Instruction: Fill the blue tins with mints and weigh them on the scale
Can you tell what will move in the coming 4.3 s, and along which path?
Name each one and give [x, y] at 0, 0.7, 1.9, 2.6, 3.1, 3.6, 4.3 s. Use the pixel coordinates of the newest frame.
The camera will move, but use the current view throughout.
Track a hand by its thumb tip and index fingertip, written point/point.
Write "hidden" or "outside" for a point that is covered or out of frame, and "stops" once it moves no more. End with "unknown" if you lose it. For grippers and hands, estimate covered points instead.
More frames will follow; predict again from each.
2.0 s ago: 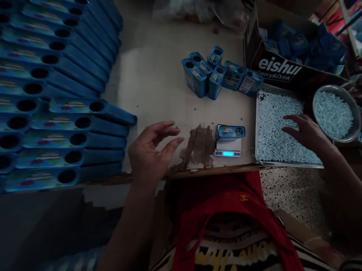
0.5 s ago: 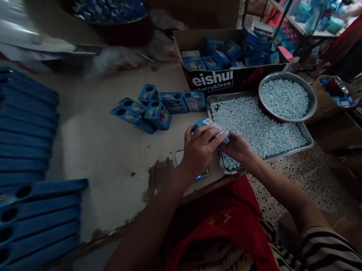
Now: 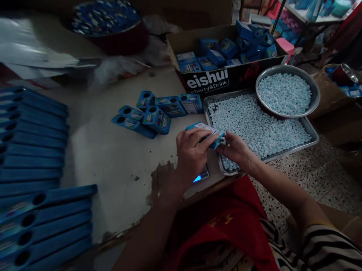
blue mint tin: [207, 135] [179, 164] [180, 163] [180, 163] [180, 163] [180, 163] [32, 177]
left hand: [207, 142]/[217, 138] [183, 167]/[175, 157] [116, 201]/[105, 193] [131, 197]/[125, 185] [143, 189]/[136, 177] [155, 182]/[138, 169] [47, 175]/[49, 156]
right hand: [225, 132]/[223, 133] [203, 137]/[207, 143] [175, 156]/[185, 151] [177, 157]/[177, 150] [224, 135]/[225, 132] [191, 148]/[195, 143] [195, 135]/[197, 132]

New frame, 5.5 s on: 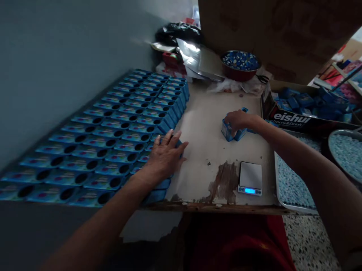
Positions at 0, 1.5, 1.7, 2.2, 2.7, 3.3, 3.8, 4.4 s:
blue mint tin: [228, 129] [258, 171] [258, 171] [258, 171] [286, 164] [296, 167] [299, 165] [259, 169]
handful of mints: hidden hidden hidden [312, 165] [317, 158] [324, 164] hidden hidden
left hand: [181, 155]/[187, 145] [194, 185]/[210, 171] [213, 182]/[217, 175] [229, 181]/[228, 166] [282, 169]/[280, 159] [292, 171]/[292, 162] [300, 172]/[290, 159] [261, 175]/[254, 162]
right hand: [233, 134]/[228, 126] [295, 193]/[292, 177] [291, 183]/[289, 180] [314, 160]/[313, 164] [339, 141]/[316, 152] [352, 153]/[319, 156] [336, 160]/[320, 161] [276, 176]/[276, 171]

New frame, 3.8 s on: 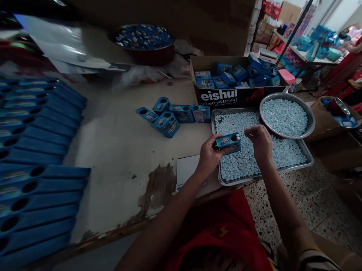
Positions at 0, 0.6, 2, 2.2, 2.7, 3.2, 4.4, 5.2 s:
blue mint tin: [228, 143] [184, 163] [182, 166] stops
left hand: [233, 148]/[225, 138] [190, 168]/[183, 156] [152, 179]/[145, 167] [149, 180]/[143, 168] [149, 181]/[145, 170] [135, 179]/[131, 173] [151, 181]/[151, 169] [146, 182]/[143, 169]
right hand: [259, 126]/[250, 131] [224, 158]/[226, 153] [210, 119]/[208, 134] [199, 119]/[194, 137] [166, 149]/[168, 161] [234, 167]/[229, 155] [193, 161]/[193, 161] [227, 140]/[233, 136]

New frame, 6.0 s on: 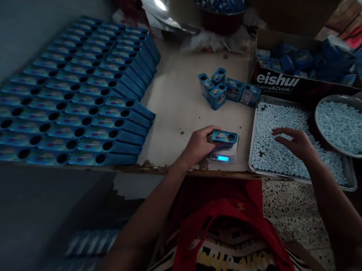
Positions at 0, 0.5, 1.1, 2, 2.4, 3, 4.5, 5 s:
blue mint tin: [224, 139] [256, 128] [184, 91] [142, 103] [126, 96] stops
blue mint tin: [218, 96] [218, 96] [218, 96] [227, 132] [230, 136] [230, 136] [230, 136] [230, 132]
left hand: [223, 143]/[222, 129] [245, 126]/[253, 122] [187, 94]/[178, 80] [158, 105]/[150, 93] [163, 126]/[169, 113] [187, 157]/[195, 151] [268, 166]/[269, 163] [233, 140]/[241, 130]
right hand: [273, 138]/[272, 135] [273, 122]/[261, 127] [258, 123]/[255, 118] [233, 134]/[234, 134] [248, 152]/[247, 152] [245, 164]/[241, 170] [270, 157]/[266, 151] [263, 142]/[264, 138]

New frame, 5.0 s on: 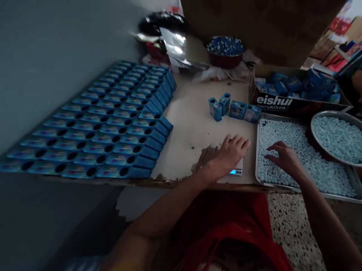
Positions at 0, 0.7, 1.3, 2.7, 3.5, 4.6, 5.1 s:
blue mint tin: [236, 145] [162, 113] [158, 110] stops
blue mint tin: [215, 109] [213, 112] [235, 151] [233, 154] stops
left hand: [239, 152]/[246, 143] [161, 112]/[166, 109] [234, 162]/[236, 149] [208, 155]/[206, 142] [209, 158]/[209, 151] [210, 155]/[208, 145] [206, 156]/[204, 146]
right hand: [266, 154]/[266, 150] [207, 109]/[212, 106] [246, 156]/[242, 158] [274, 149]/[277, 152] [240, 154]/[239, 153] [263, 150]/[266, 147] [243, 147]/[243, 145]

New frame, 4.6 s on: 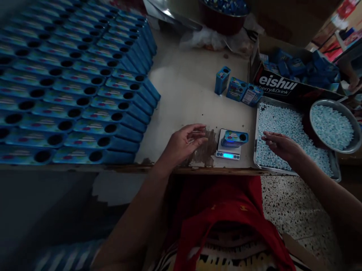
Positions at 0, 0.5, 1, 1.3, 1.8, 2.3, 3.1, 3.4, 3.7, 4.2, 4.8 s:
blue mint tin: [235, 139] [235, 139] [235, 139] [235, 139] [235, 139] [235, 139] [235, 139] [235, 139] [235, 139] [234, 139] [273, 135]
handful of mints: hidden hidden hidden hidden hidden hidden hidden hidden hidden [289, 133] [298, 130]
left hand: [209, 139]/[205, 127] [204, 139]/[200, 128] [202, 139]/[199, 129] [204, 140]/[204, 130] [218, 138]/[215, 127] [221, 141]/[217, 125] [219, 148]/[214, 129] [215, 143]/[212, 129] [219, 138]/[215, 126] [236, 144]/[230, 128] [272, 141]/[273, 130]
right hand: [265, 135]/[266, 133] [248, 131]/[246, 129] [249, 139]/[240, 135] [247, 134]/[243, 135] [269, 145]/[268, 141] [242, 136]/[242, 135] [244, 134]/[240, 139] [270, 135]/[268, 134] [267, 153]/[265, 149] [294, 126]/[284, 134] [317, 111]/[300, 125]

